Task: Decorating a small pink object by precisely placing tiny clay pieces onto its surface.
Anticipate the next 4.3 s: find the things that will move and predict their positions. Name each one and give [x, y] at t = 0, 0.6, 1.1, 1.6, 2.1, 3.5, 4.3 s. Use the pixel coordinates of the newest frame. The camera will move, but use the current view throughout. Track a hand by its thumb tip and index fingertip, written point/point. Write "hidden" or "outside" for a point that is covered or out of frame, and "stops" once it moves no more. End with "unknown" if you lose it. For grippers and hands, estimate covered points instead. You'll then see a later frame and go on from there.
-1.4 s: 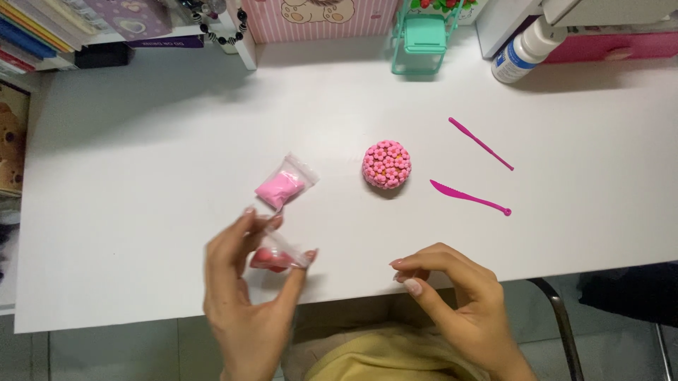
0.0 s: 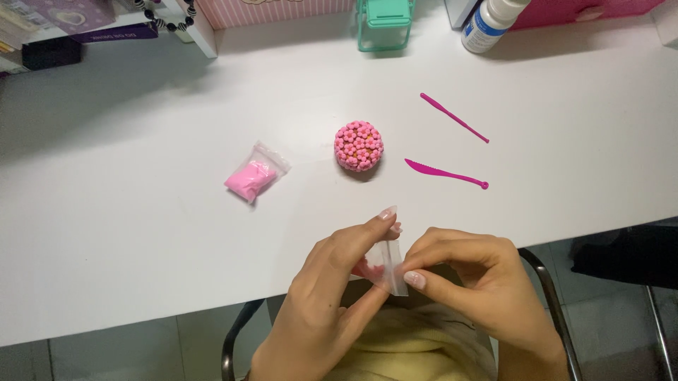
small plastic bag of red clay: [379, 267] [393, 266] [397, 234] [394, 223] [410, 215] [402, 242] [401, 259]
left hand: [390, 276]/[387, 216] [397, 266]/[409, 220] [439, 299]/[392, 281] [393, 257]/[391, 272] [411, 242]/[404, 258] [400, 250]/[400, 220] [404, 265]/[399, 241]
right hand: [408, 276]/[398, 278] [414, 271]/[405, 268] [427, 253]/[430, 262] [409, 255]/[410, 257] [428, 251]/[429, 235] [420, 254]/[419, 245] [422, 263]/[422, 254]

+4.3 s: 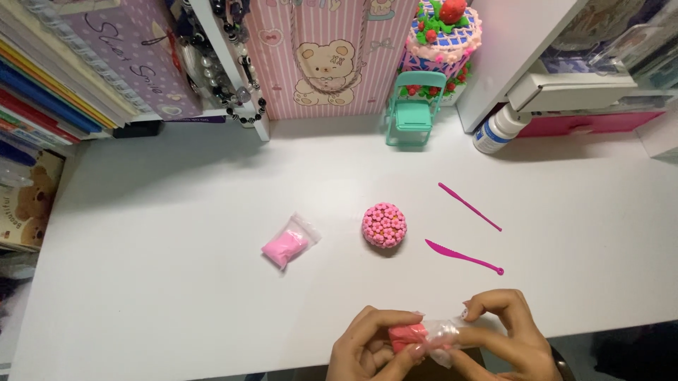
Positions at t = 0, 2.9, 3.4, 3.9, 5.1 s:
small plastic bag of red clay: [422, 337] [228, 272] stops
pinch of red clay: hidden hidden hidden [464, 332] [431, 319]

